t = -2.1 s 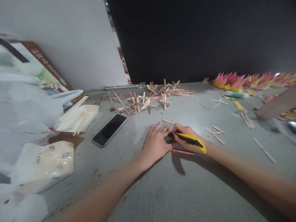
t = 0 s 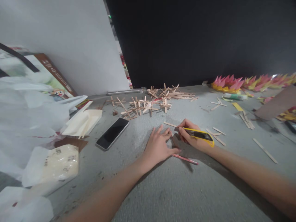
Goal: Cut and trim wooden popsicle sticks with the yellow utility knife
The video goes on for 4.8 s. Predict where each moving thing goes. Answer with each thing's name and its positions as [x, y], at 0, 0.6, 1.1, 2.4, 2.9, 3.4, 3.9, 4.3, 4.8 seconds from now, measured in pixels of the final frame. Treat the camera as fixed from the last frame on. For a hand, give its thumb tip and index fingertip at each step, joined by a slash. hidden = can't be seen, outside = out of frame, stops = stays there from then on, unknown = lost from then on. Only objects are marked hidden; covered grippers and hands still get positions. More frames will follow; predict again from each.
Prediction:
yellow utility knife: [198, 135] [201, 135] [194, 144] [196, 138] [191, 148] [195, 132] [190, 144] stops
wooden popsicle stick: [173, 141] [166, 136] [167, 136] [167, 137] [166, 137] [167, 138] [167, 134] [167, 129] [166, 127]
left hand: [179, 150]/[174, 135] [161, 125]/[165, 132] [164, 127]/[164, 137] [164, 128]/[164, 138] [164, 127]/[165, 137] [164, 127]/[164, 137] [165, 127]/[167, 132] [174, 132]/[172, 136] [171, 128]/[172, 137]
right hand: [179, 129]/[181, 132] [180, 128]/[180, 129] [174, 138]/[173, 137] [175, 133]/[177, 136] [173, 140]/[173, 140] [176, 130]/[175, 132] [172, 138]/[172, 141] [174, 136]/[173, 139] [174, 135]/[174, 139]

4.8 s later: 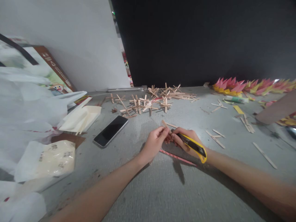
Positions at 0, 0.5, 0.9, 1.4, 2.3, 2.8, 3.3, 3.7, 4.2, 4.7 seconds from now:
yellow utility knife: [191, 145] [198, 145] [196, 149] [195, 152] [198, 148] [199, 145] [198, 146] [198, 145] [195, 154] [196, 155]
wooden popsicle stick: [166, 126] [166, 125] [170, 127] stops
left hand: [170, 128]/[171, 137] [172, 131]/[168, 131] [171, 133]/[170, 138] [170, 135]/[170, 139] [173, 132]/[172, 138] [173, 135]/[172, 140] [174, 132]/[172, 138] stops
right hand: [173, 135]/[173, 140] [180, 133]/[177, 128] [178, 137]/[176, 133] [176, 140]/[173, 134] [180, 134]/[179, 133] [179, 132]/[179, 135] [179, 133]/[178, 134] [179, 132]/[179, 134] [177, 138]/[178, 137] [179, 138]/[179, 137]

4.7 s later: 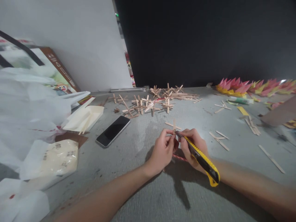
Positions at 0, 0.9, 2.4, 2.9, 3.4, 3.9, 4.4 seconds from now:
yellow utility knife: [200, 157] [204, 147] [204, 149] [198, 151] [189, 148] [187, 144] [177, 162]
wooden popsicle stick: [174, 128] [174, 128] [173, 128] [172, 128] [171, 127] [175, 129] [156, 119]
left hand: [177, 135]/[175, 137] [177, 134]/[175, 136] [177, 133]/[173, 136] [176, 135]/[172, 140] [175, 135]/[172, 136] [176, 138]/[175, 140] [161, 124]/[157, 127]
right hand: [182, 139]/[182, 138] [183, 134]/[184, 136] [184, 136]/[183, 134] [179, 138]/[179, 137] [181, 133]/[176, 130] [175, 134]/[177, 139] [170, 154]/[175, 150]

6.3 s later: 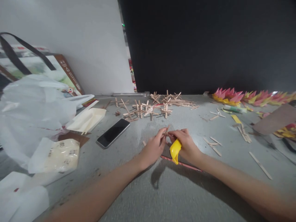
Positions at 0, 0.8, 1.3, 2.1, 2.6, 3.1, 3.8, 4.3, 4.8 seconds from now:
yellow utility knife: [175, 150] [176, 142] [178, 140] [178, 125] [176, 125] [177, 126] [180, 126] stops
pink patterned pencil: [181, 164] [181, 164] [181, 164] [181, 164] [181, 164] [181, 164] [198, 170] [193, 158] [174, 147]
wooden popsicle stick: [166, 131] [162, 125] [155, 130] stops
wooden popsicle stick: [144, 144] [144, 144] [144, 144] [159, 146] [162, 143] stops
left hand: [166, 138]/[168, 130] [162, 128]/[161, 130] [152, 128]/[147, 130] [163, 150]/[162, 141] [163, 147]/[166, 138] [164, 148]/[165, 137] [164, 148]/[164, 138] [166, 149]/[164, 138] [166, 150]/[166, 139]
right hand: [171, 138]/[168, 137] [174, 134]/[176, 136] [177, 133]/[176, 134] [180, 127]/[182, 120] [179, 127]/[181, 120] [180, 130]/[177, 127] [167, 151]/[174, 148] [173, 140]/[171, 139] [175, 136]/[173, 133]

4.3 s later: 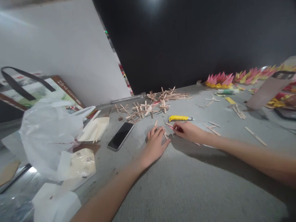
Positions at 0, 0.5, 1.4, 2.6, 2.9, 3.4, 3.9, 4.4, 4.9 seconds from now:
pink patterned pencil: [194, 142] [176, 136] [187, 130] [187, 128] [188, 128] [188, 126] [188, 126] [188, 127] [186, 125]
left hand: [170, 140]/[167, 131] [171, 141]/[169, 132] [171, 142]/[169, 130] [162, 136]/[162, 130] [154, 129]/[154, 123] [152, 114]/[151, 109] [152, 119]/[151, 113] [159, 139]/[160, 131] [168, 146]/[172, 138]
right hand: [174, 131]/[173, 130] [176, 127]/[174, 125] [176, 125]/[175, 124] [177, 124]/[175, 125] stops

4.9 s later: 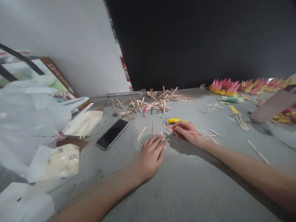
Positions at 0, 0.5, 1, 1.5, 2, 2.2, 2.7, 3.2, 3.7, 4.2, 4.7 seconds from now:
pink patterned pencil: [186, 131] [187, 131] [186, 132] [186, 132] [186, 133] [187, 134] [186, 133] [186, 140] stops
left hand: [163, 151]/[168, 143] [162, 150]/[168, 144] [162, 151]/[168, 144] [162, 151]/[168, 145] [161, 151]/[166, 146] [161, 151]/[167, 147] [165, 152]/[168, 145] [166, 154]/[165, 148] [166, 154]/[161, 136] [163, 147]/[157, 132] [164, 151]/[160, 134]
right hand: [176, 127]/[173, 130] [176, 126]/[173, 128] [175, 128]/[171, 128] [175, 128]/[171, 129] [175, 134]/[172, 137] [176, 134]/[173, 137] [175, 132]/[173, 132] [174, 141]/[177, 143] [172, 144]/[170, 145] [171, 142]/[171, 146] [171, 142]/[169, 144]

